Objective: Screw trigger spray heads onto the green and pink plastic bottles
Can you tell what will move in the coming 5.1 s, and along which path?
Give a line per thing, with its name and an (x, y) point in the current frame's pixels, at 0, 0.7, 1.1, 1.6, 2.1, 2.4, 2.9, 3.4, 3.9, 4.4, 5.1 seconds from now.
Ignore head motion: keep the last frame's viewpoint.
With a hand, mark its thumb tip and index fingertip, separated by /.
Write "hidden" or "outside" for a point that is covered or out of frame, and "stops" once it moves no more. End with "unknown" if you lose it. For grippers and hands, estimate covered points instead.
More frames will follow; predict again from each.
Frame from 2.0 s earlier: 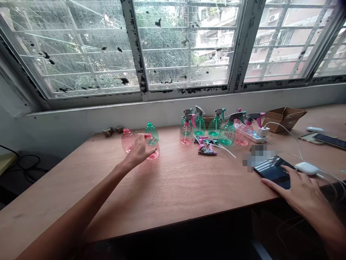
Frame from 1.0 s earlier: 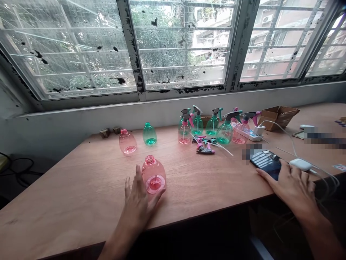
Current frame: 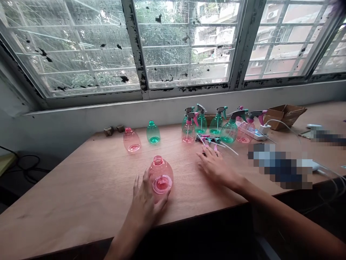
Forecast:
pink plastic bottle: (161, 176) (167, 181) (161, 178) (165, 182) (170, 188) (180, 188) (184, 190) (186, 191) (187, 193) (187, 194) (189, 190)
pink and grey trigger spray head: (209, 152) (209, 160) (213, 163) (225, 171) (222, 174) (221, 178) (217, 187) (218, 187) (220, 186) (220, 187) (222, 185)
left hand: (166, 189)/(152, 166) (169, 195)/(156, 171) (161, 186)/(150, 169) (152, 185)/(151, 171) (159, 190)/(156, 173) (173, 206)/(162, 172) (179, 215)/(164, 172) (180, 212)/(165, 172) (179, 218)/(165, 174) (180, 221)/(167, 176) (177, 213)/(166, 175)
right hand: (200, 164)/(197, 156) (206, 172)/(204, 165) (213, 166)/(211, 164) (227, 159)/(223, 163) (223, 160)/(218, 164) (219, 174)/(214, 174) (207, 190)/(206, 181) (207, 190)/(206, 183) (208, 188)/(206, 183) (208, 190)/(206, 185) (210, 186)/(207, 182)

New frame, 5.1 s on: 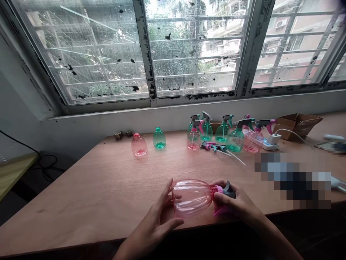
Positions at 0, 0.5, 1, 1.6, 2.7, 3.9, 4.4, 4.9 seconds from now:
left hand: (179, 219)/(170, 180) (180, 221)/(170, 180) (182, 225)/(168, 179) (184, 230)/(170, 180) (183, 228)/(172, 181) (180, 220)/(171, 180) (182, 217)/(173, 181) (180, 212)/(174, 181)

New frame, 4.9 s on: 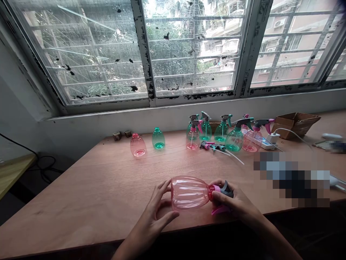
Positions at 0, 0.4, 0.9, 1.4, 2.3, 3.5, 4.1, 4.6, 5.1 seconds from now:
pink plastic bottle: (191, 192) (191, 193) (191, 197) (191, 196) (191, 198) (192, 197) (192, 198) stops
left hand: (178, 212)/(173, 181) (176, 211)/(173, 182) (177, 210)/(175, 185) (178, 216)/(172, 182) (179, 221)/(171, 182) (179, 222)/(170, 181) (179, 221)/(169, 182) (180, 226)/(170, 182) (180, 224)/(171, 181)

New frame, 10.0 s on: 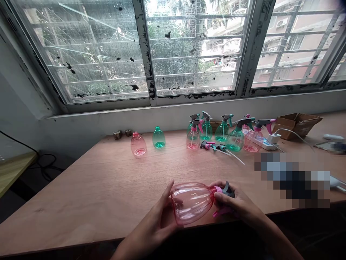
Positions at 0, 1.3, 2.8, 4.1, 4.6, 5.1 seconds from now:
left hand: (179, 225)/(171, 182) (180, 229)/(173, 183) stops

